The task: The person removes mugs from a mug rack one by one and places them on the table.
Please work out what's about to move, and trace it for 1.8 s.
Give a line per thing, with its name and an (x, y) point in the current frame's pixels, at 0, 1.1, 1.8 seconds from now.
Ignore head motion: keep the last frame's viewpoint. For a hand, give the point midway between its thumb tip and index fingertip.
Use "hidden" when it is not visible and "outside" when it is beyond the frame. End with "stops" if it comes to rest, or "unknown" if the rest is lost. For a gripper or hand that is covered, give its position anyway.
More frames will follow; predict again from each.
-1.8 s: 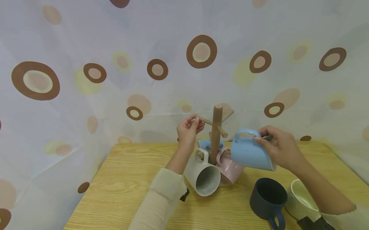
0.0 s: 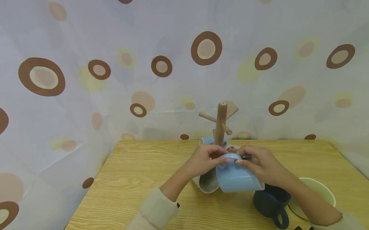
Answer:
light blue mug: (239, 175) (238, 188) (222, 178)
left hand: (232, 157) (227, 177) (207, 178)
right hand: (238, 160) (234, 162) (242, 111)

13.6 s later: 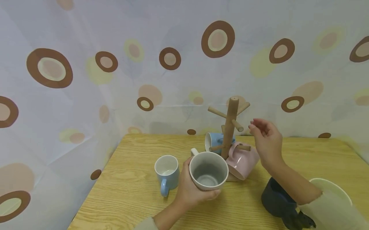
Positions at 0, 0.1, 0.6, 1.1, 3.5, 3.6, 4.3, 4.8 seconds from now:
large white mug: (208, 172) (208, 172) (210, 170) (215, 171) (211, 178) (204, 172) (164, 149) (142, 147)
left hand: (212, 169) (212, 169) (213, 166) (218, 167) (192, 185) (187, 181) (153, 164) (136, 162)
right hand: (252, 123) (249, 137) (224, 174) (222, 171) (226, 170) (228, 164) (239, 128) (238, 127)

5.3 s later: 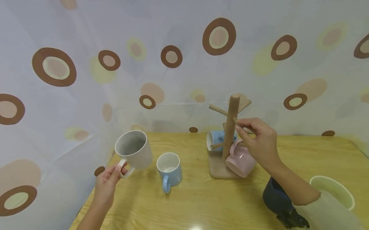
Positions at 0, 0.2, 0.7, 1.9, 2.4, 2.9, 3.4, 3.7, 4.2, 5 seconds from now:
large white mug: (134, 151) (135, 156) (139, 163) (139, 168) stops
left hand: (132, 163) (134, 169) (136, 173) (136, 179) (135, 179) (135, 179) (135, 180) (132, 172) (157, 157) (217, 145)

